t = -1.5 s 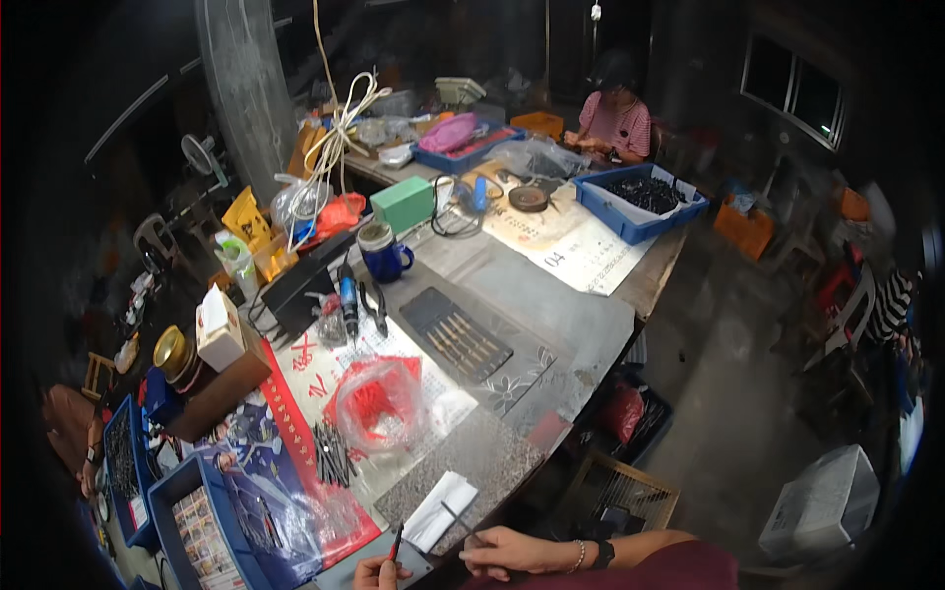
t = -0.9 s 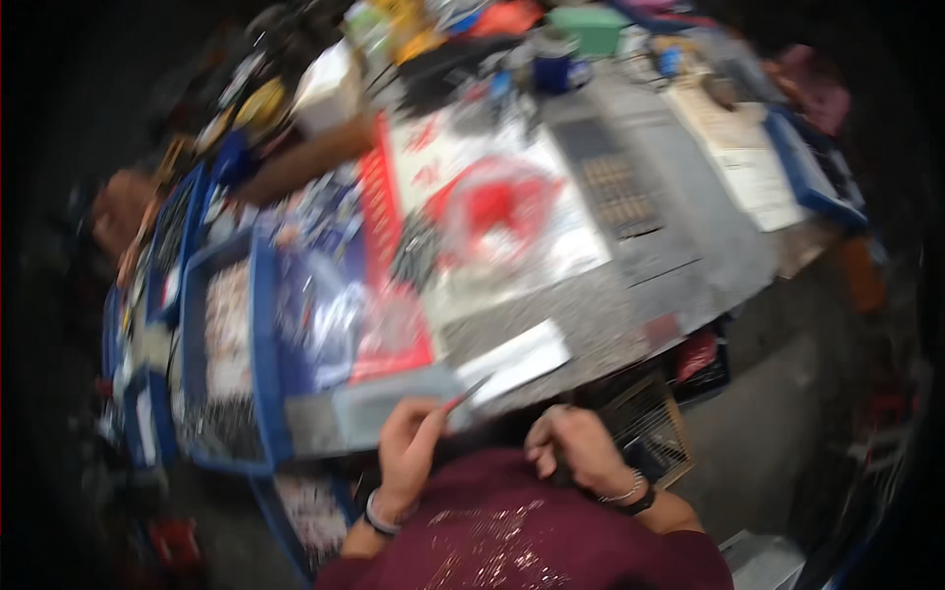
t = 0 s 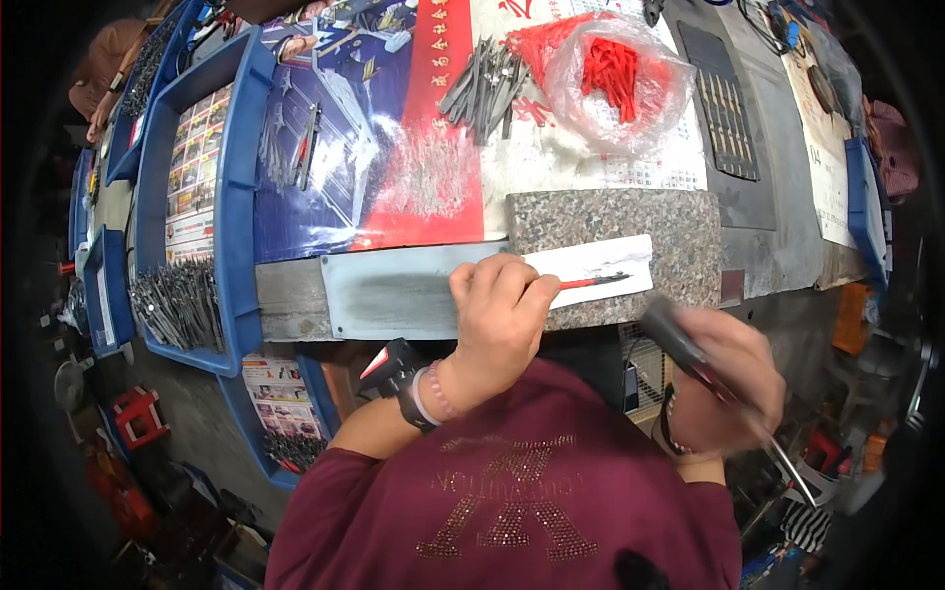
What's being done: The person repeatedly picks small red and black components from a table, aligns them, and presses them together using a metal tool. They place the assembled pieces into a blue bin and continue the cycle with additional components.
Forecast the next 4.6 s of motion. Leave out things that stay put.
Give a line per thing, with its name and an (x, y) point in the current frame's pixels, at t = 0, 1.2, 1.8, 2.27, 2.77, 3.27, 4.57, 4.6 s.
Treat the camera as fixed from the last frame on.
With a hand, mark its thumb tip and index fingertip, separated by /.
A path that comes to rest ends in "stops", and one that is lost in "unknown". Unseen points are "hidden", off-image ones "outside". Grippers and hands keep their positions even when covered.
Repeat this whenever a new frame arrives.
black-handled screwdriver: (715, 381) (695, 377) (678, 322) (623, 309) (659, 319) (696, 313) (644, 331) (645, 331)
black tweezers with red grips: (579, 283) (576, 285) (571, 288) (549, 288) (560, 290) (569, 289) (577, 324) (577, 325)
left hand: (545, 293)/(555, 281) (524, 296)/(531, 285) (523, 293)/(523, 287) (513, 293)/(511, 287) (524, 294)/(523, 287) (524, 294)/(527, 288) (520, 333)/(525, 331) (520, 335)/(525, 332)
right hand: (663, 314)/(648, 295) (679, 336)/(657, 305) (674, 296)/(630, 293) (610, 299)/(586, 299) (663, 296)/(617, 287) (687, 288)/(647, 266) (622, 315)/(607, 303) (622, 315)/(607, 304)

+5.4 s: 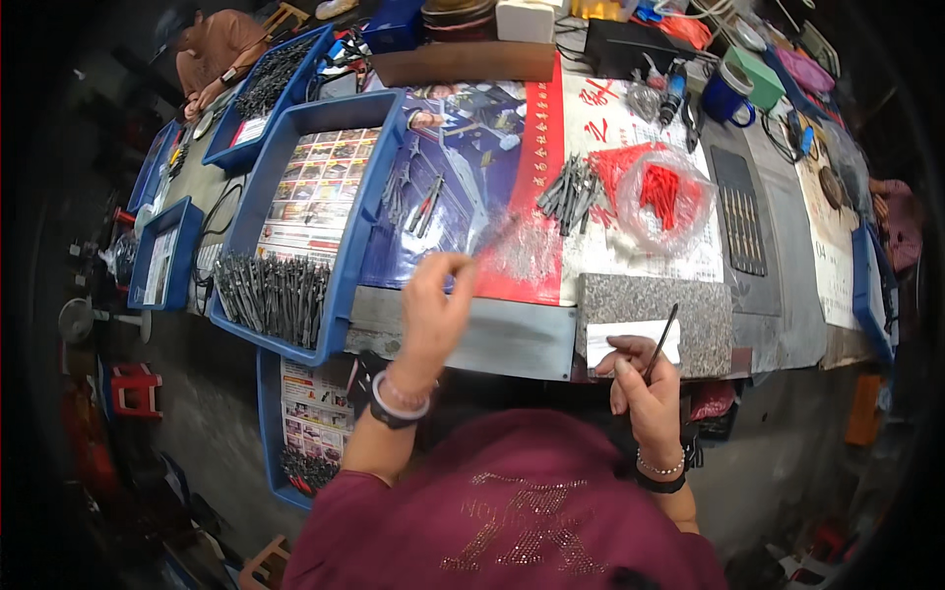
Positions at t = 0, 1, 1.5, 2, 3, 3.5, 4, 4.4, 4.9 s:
black-handled screwdriver: (650, 366) (612, 393) (581, 413) (576, 404) (564, 381) (601, 412) (681, 375) (665, 367) (623, 389)
left hand: (465, 270)/(465, 265) (425, 241)/(406, 215) (468, 319)/(471, 313) (536, 187)/(534, 188) (580, 350)/(618, 370) (543, 437)/(589, 399) (520, 223)/(526, 227) (539, 182)/(537, 177) (536, 178)/(528, 176)
right hand: (619, 362)/(612, 341) (582, 401)/(576, 388) (550, 421)/(545, 406) (576, 385)/(563, 378) (538, 405)/(528, 400) (558, 435)/(540, 424) (650, 377)/(638, 375) (634, 375)/(620, 372) (593, 396)/(578, 392)

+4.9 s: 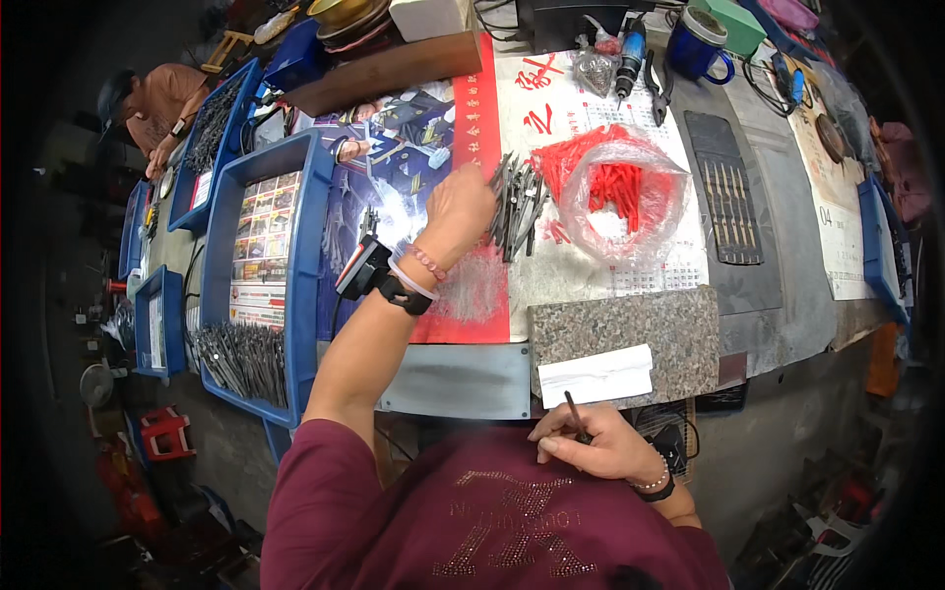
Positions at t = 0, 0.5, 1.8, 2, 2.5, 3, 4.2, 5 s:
black-handled screwdriver: (582, 431) hidden (653, 224) (623, 193) (609, 196) (607, 374) (704, 192) (710, 179)
dark metal tweezers: (492, 180) hidden (466, 396) (452, 399) (467, 393) (517, 418) (495, 440) (498, 444)
small red sleeve: hidden hidden hidden hidden hidden (555, 392) (507, 423) (506, 423)
left hand: (480, 187)/(472, 186) (530, 307)/(531, 299) (439, 384)/(445, 354) (425, 381)/(427, 356) (437, 367)/(438, 353) (513, 397)/(523, 384) (488, 410)/(497, 401) unknown
right hand: (546, 443)/(533, 436) (587, 393)/(583, 367) (630, 225)/(636, 217) (625, 211)/(632, 211) (617, 215)/(620, 210) (565, 415)/(570, 406) (683, 181)/(685, 195) (683, 174)/(685, 186)

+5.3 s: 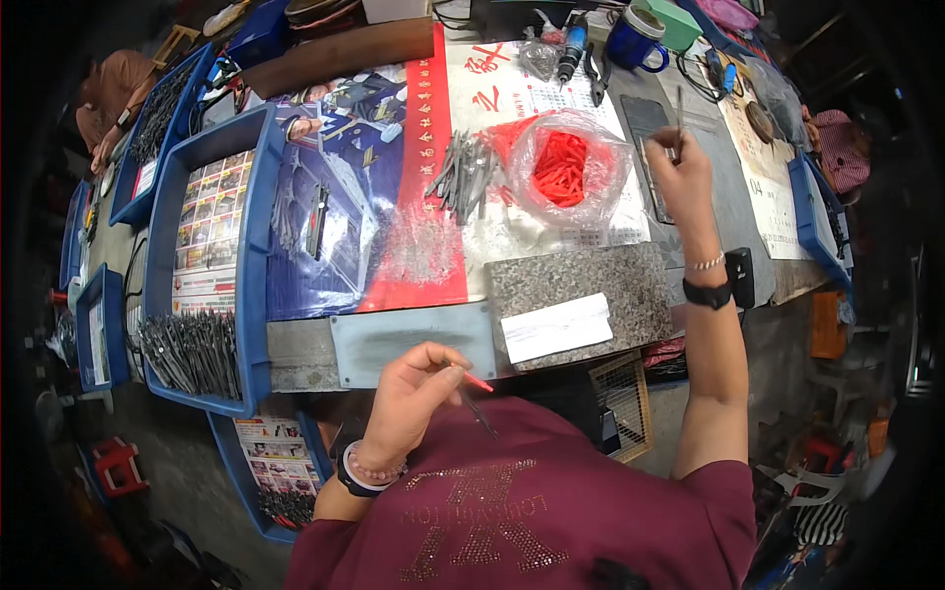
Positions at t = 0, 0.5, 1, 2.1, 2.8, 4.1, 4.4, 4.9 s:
black-handled screwdriver: (678, 150) (584, 205) (572, 201) (556, 137) (603, 78) (533, 362) (556, 365) (567, 418)
dark metal tweezers: (472, 406) (485, 406) (474, 402) (478, 406) (460, 396) (484, 384) (504, 402) (503, 427)
small red sleeve: (477, 382) (490, 382) (482, 384) (481, 379) (461, 368) (484, 364) hidden hidden
small red sleeve: hidden hidden hidden hidden (544, 89) (496, 373) (508, 374) (503, 419)
left hand: (456, 369)/(464, 363) (468, 370)/(476, 363) (461, 372)/(470, 365) (457, 368)/(466, 361) (440, 358)/(448, 352) (472, 357)/(480, 350) (494, 372)/(504, 362) (487, 389)/(501, 365)
right hand: (653, 142)/(654, 140) (585, 217)/(587, 208) (576, 211)/(586, 208) (548, 153)/(557, 141) (572, 86)/(575, 85) (496, 388)/(489, 371) (515, 388)/(510, 369) (517, 428)/(509, 421)

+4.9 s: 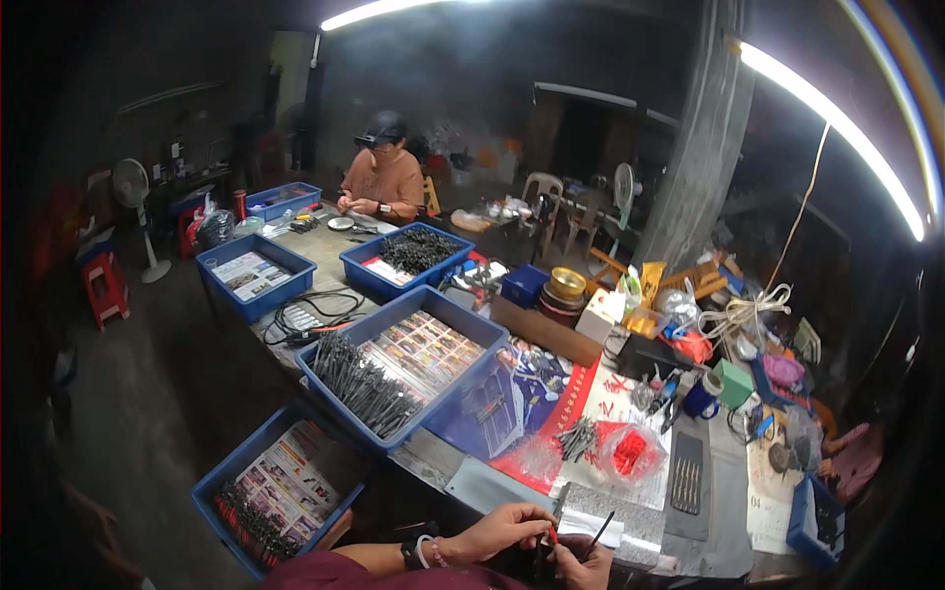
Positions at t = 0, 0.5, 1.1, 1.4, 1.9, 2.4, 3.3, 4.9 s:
black-handled screwdriver: (591, 547) (586, 539) (580, 518) (572, 509) (575, 514) (624, 543) (593, 542) hidden
dark metal tweezers: (542, 552) (540, 540) (537, 518) (529, 515) (525, 516) (535, 524) (553, 536) (549, 547)
small red sleeve: (554, 537) (548, 532) (546, 511) (539, 506) (539, 508) (589, 536) (560, 535) (563, 542)
left hand: (547, 525)/(557, 523) (539, 519)/(551, 520) (536, 506)/(545, 508) (530, 500)/(540, 502) (525, 499)/(536, 501) (565, 515)/(571, 516) (557, 517)/(563, 519) (549, 520)/(555, 523)
right hand: (559, 544)/(554, 542) (553, 542)/(550, 533) (551, 520)/(548, 513) (543, 510)/(539, 506) (545, 513)/(542, 508) (595, 541)/(593, 537) (568, 537)/(562, 535) (569, 550)/(568, 544)

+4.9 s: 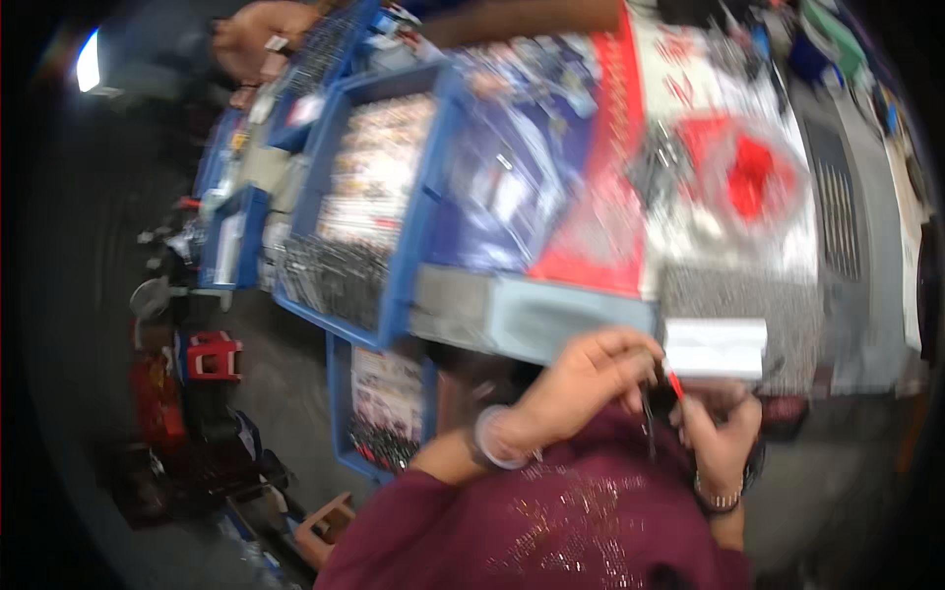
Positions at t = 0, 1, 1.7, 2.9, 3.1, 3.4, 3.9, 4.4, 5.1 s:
black-handled screwdriver: hidden hidden hidden (655, 408) (664, 409) (647, 395) (630, 401) (616, 390) (613, 394)
dark metal tweezers: (651, 406) (642, 392) (652, 393) (638, 354) (635, 348) (633, 340) (632, 362) (637, 359) (635, 355)
small red sleeve: (675, 385) hidden hidden (628, 359) (629, 353) (627, 345) (626, 365) stops
left hand: (644, 360)/(657, 355) (638, 362)/(649, 364) (636, 408)/(641, 408) (609, 358)/(614, 359) (615, 356)/(619, 353) (612, 346)/(616, 343) (612, 366)/(616, 363) stops
right hand: (683, 400)/(682, 387) (648, 428)/(655, 399) (651, 430)/(654, 413) (638, 418)/(618, 441) (648, 422)/(628, 444) (621, 418)/(623, 424) (610, 417)/(609, 410) (599, 406)/(602, 396) (602, 411)/(604, 402)

